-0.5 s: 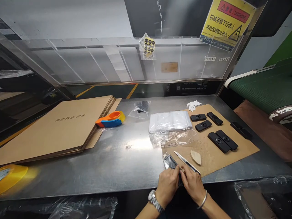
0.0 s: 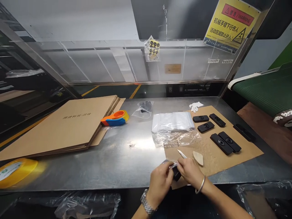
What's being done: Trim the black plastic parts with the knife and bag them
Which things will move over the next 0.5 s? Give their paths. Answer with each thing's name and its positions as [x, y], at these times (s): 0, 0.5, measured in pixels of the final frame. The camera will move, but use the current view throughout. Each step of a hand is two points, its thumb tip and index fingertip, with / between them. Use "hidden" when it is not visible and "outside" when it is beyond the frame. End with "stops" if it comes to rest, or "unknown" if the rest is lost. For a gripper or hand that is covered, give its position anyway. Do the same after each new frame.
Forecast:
black plastic part in clear bag: [176, 172] [149, 172]
left hand: [172, 170]/[176, 167] [140, 171]/[152, 168]
right hand: [179, 164]/[178, 170] [155, 173]/[153, 178]

